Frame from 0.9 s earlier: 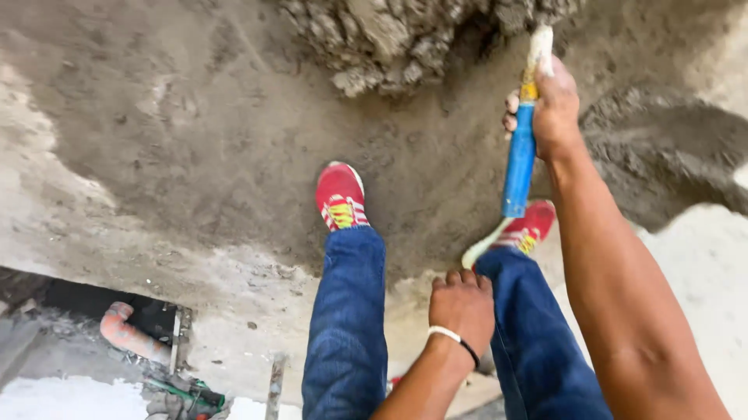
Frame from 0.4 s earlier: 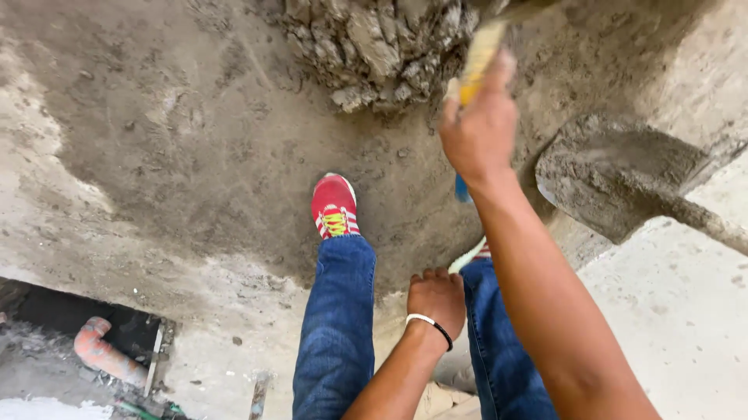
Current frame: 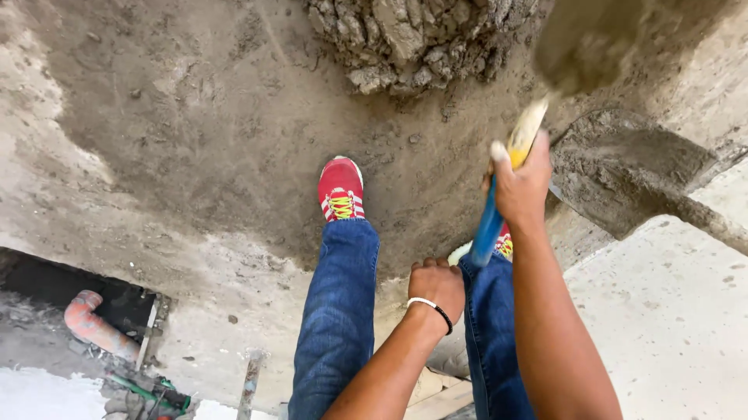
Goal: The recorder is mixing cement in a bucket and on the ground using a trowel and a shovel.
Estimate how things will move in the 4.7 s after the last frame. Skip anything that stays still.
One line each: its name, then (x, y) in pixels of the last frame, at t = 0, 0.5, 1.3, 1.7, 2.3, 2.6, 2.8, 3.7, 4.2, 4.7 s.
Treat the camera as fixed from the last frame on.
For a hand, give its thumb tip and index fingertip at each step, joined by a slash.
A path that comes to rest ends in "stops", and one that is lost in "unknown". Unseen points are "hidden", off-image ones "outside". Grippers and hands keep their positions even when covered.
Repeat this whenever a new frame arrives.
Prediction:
trowel with blue and yellow handle: (528, 126) (476, 86) (479, 34) (463, 13) (454, 94) (491, 118) (525, 132) outside outside outside
left hand: (452, 280)/(449, 278) (455, 287)/(449, 284) (451, 281)/(445, 277) (448, 273)/(443, 268) (429, 270)/(427, 266) (407, 274)/(412, 265) (328, 272)/(334, 260) (621, 209)/(601, 205) outside (698, 191)/(680, 184)
right hand: (493, 143)/(512, 135) (457, 105)/(464, 98) (482, 84)/(506, 57) (491, 62)/(513, 25) (463, 133)/(499, 110) (471, 155)/(512, 131) (458, 166)/(491, 146) outside outside outside

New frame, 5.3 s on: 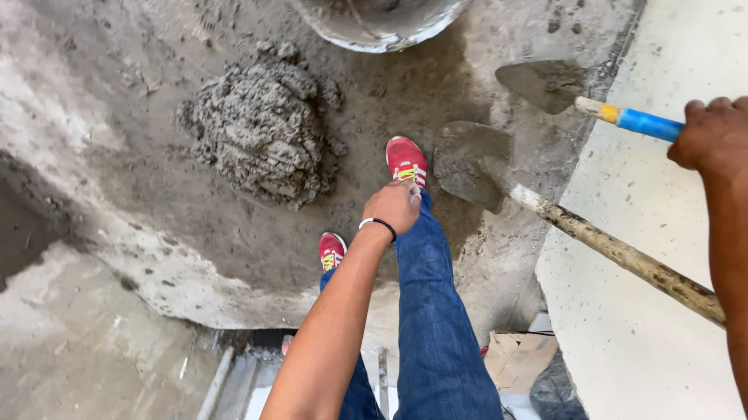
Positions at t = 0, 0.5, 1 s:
trowel with blue and yellow handle: (598, 110) (575, 110) (586, 134)
cement-stained bucket with metal handle: (380, 16) (380, 16) outside
left hand: (415, 197)/(412, 192) (378, 225)/(375, 222) (342, 260)/(344, 257)
right hand: (659, 137)/(668, 111) (570, 123)/(599, 80) outside

